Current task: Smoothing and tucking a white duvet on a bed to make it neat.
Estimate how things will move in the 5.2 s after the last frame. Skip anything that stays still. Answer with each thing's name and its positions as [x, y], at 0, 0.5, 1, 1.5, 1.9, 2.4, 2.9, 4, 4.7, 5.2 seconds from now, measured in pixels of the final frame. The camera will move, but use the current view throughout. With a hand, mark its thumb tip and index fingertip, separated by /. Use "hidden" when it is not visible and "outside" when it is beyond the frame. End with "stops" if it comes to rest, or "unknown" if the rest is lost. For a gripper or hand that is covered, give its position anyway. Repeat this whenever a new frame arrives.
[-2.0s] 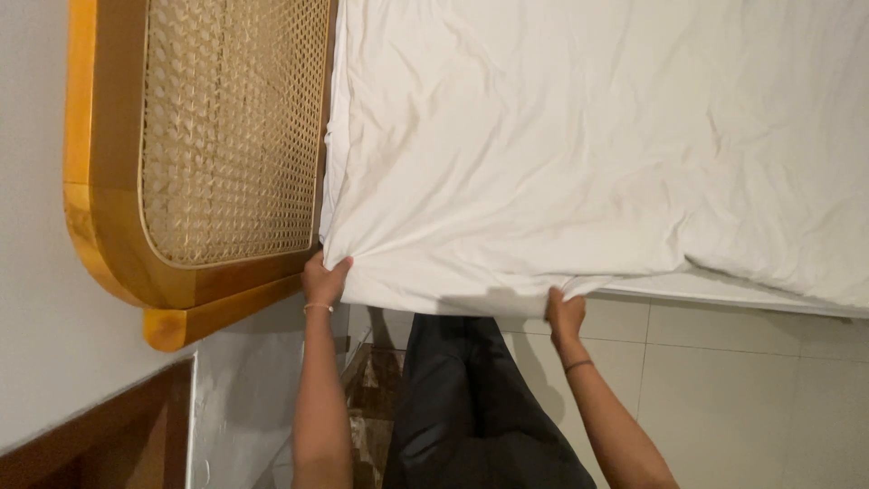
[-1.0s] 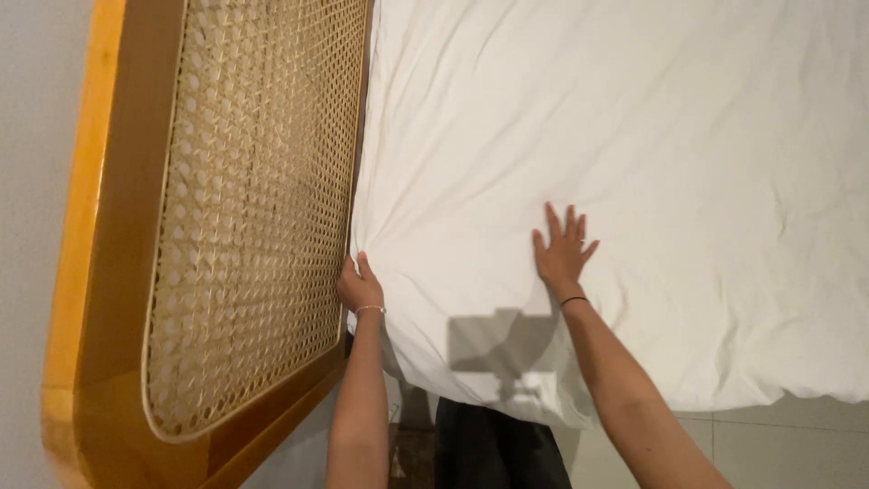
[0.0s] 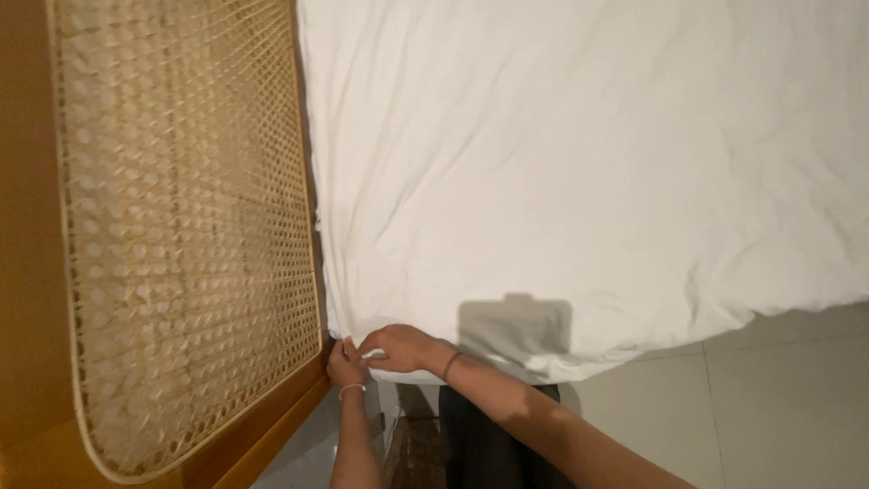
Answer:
white duvet: [570, 177] [625, 185] [646, 190] [658, 213] [633, 222] [646, 250] [660, 279] [568, 236] [581, 205] [667, 177]
left hand: [348, 338]/[354, 349] [611, 349]/[592, 306] [673, 371]/[688, 339] [666, 407]/[686, 350] [531, 372]/[514, 372] [515, 394]/[511, 386] [507, 431]/[475, 419] [393, 337]/[366, 345] [413, 316]/[393, 298] [460, 287]/[423, 280]
right hand: [360, 365]/[357, 360] [790, 327]/[825, 323] [739, 297]/[721, 294] [725, 396]/[709, 413] [759, 364]/[754, 370] [839, 444]/[804, 393] [759, 428]/[739, 406] [500, 356]/[480, 336] [537, 267]/[527, 240] [637, 261]/[622, 238]

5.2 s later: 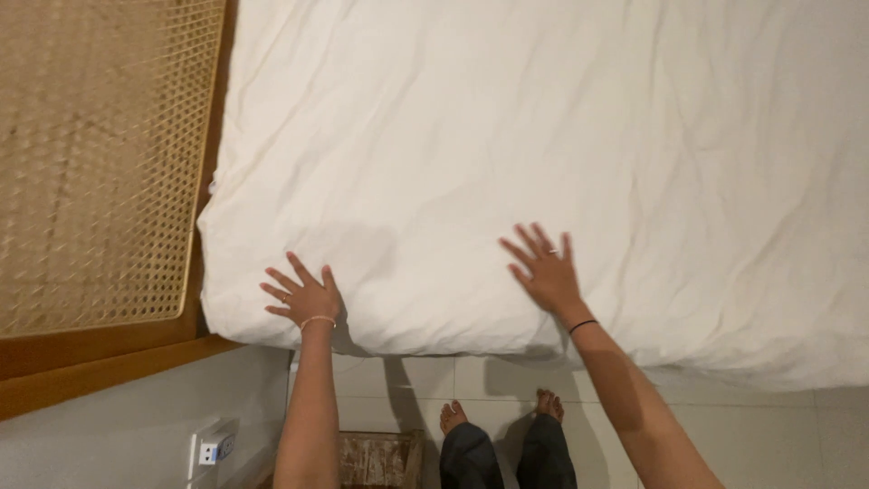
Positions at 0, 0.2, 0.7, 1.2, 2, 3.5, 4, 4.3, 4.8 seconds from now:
white duvet: [543, 183] [576, 185] [684, 197] [687, 211] [725, 179] outside outside outside outside
left hand: [325, 269]/[289, 257] [393, 273]/[359, 256] [678, 341]/[658, 286] [623, 352]/[643, 289] [764, 355]/[771, 314] outside outside outside outside
right hand: [510, 267]/[499, 243] [683, 266]/[703, 247] [761, 322]/[761, 297] [798, 340]/[795, 343] outside outside outside outside outside

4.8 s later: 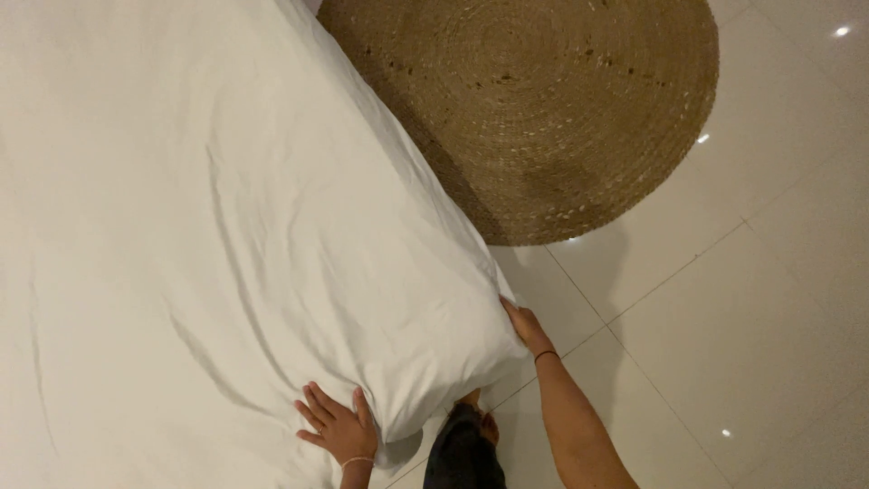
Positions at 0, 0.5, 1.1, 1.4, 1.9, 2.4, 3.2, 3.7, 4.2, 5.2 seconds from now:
white duvet: [217, 251] [240, 196] [241, 242] [172, 346] [127, 487] outside outside [361, 405] outside outside
left hand: [358, 391]/[309, 387] [359, 383]/[312, 382] [456, 336]/[419, 326] [462, 345]/[425, 331] [433, 435]/[392, 413] [474, 466]/[473, 464] [529, 468]/[529, 463] outside outside outside
right hand: [497, 295]/[498, 316] [499, 252]/[523, 250] [522, 235]/[528, 209] [486, 268]/[489, 280] [352, 372]/[317, 367] [410, 448]/[386, 480] [445, 423]/[417, 461] [560, 360]/[552, 361] [496, 411]/[473, 404] outside

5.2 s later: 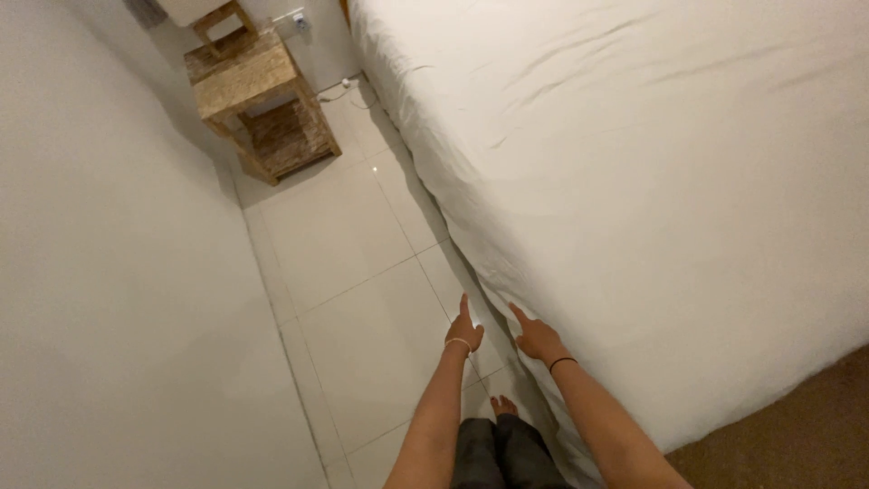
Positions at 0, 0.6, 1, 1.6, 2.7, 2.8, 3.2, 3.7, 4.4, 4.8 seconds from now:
white duvet: [652, 183] [652, 183] [652, 183] [701, 290] [761, 307] [761, 302] [759, 286] [779, 283] [755, 285] [708, 261]
left hand: [480, 327]/[463, 295] [531, 369]/[526, 363] [615, 386]/[597, 379] [599, 360]/[594, 369] [679, 365]/[679, 340] [666, 386]/[670, 354] [652, 376]/[657, 355] [635, 379]/[649, 356] [725, 322]/[749, 299] [725, 305]/[747, 294]
right hand: [518, 337]/[513, 306] [604, 428]/[604, 419] [689, 452]/[687, 454] [675, 433]/[653, 445] [761, 456]/[748, 463] [694, 459]/[711, 465] [685, 488]/outside [797, 411]/[811, 450] [752, 406]/[757, 394] [717, 373]/[725, 363]

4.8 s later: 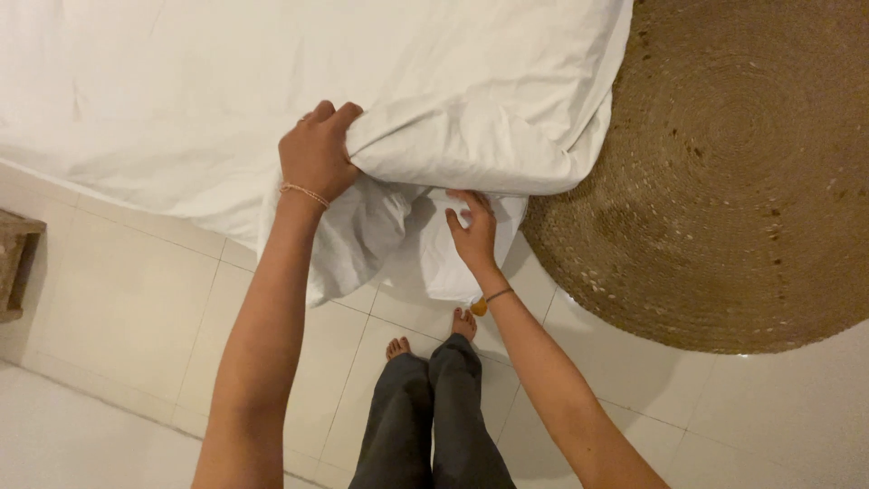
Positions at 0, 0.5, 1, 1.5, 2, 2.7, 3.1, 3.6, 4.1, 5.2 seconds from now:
white duvet: [312, 102] [302, 116] [331, 133] [332, 135] [269, 113] [275, 44] [225, 14] [118, 13] outside outside
left hand: [352, 156]/[362, 120] [442, 267]/[445, 216] [427, 279]/[417, 258] [310, 225]/[302, 236] [271, 213]/[252, 213] [182, 160]/[183, 165] [177, 87]/[185, 95] [83, 154]/[79, 136] outside outside
right hand: [448, 210]/[448, 193] [486, 185]/[491, 175] [582, 240]/[577, 242] [543, 284]/[552, 270] [487, 226]/[506, 199] [281, 132]/[285, 125] [292, 31]/[301, 32] [138, 87]/[121, 45] outside outside

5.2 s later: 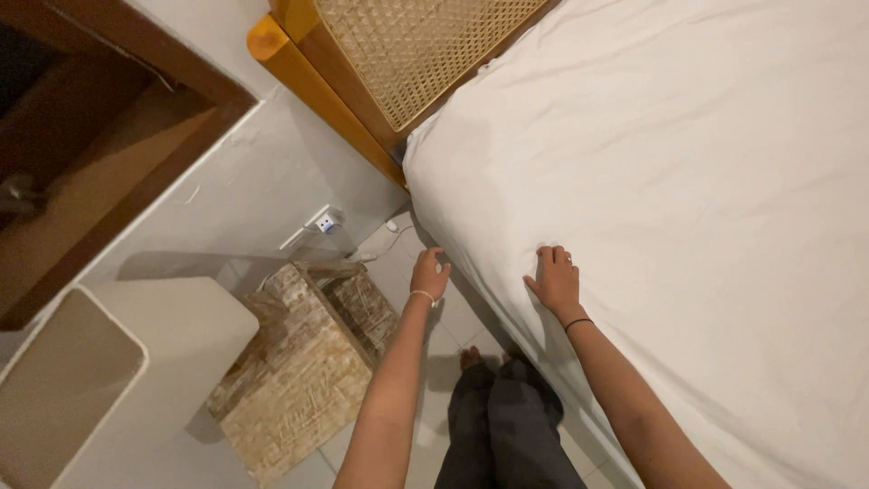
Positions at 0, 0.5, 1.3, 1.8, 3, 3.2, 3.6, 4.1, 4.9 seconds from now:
white duvet: [665, 217] [653, 157] [682, 130] [648, 184] [624, 175] [624, 174] [652, 140] [678, 116] [710, 96]
left hand: [446, 264]/[441, 252] [452, 143]/[421, 113] [491, 74]/[488, 79] [463, 132]/[448, 122] [427, 127]/[428, 119] [412, 135]/[416, 123] [421, 135]/[426, 110] [503, 160]/[497, 100] [536, 141]/[529, 80]
right hand: [527, 279]/[541, 257] [491, 220]/[500, 209] [559, 158]/[567, 154] [571, 137]/[592, 117] [575, 127]/[586, 115] [569, 122]/[574, 120] [576, 69]/[616, 47] outside [555, 16]/outside

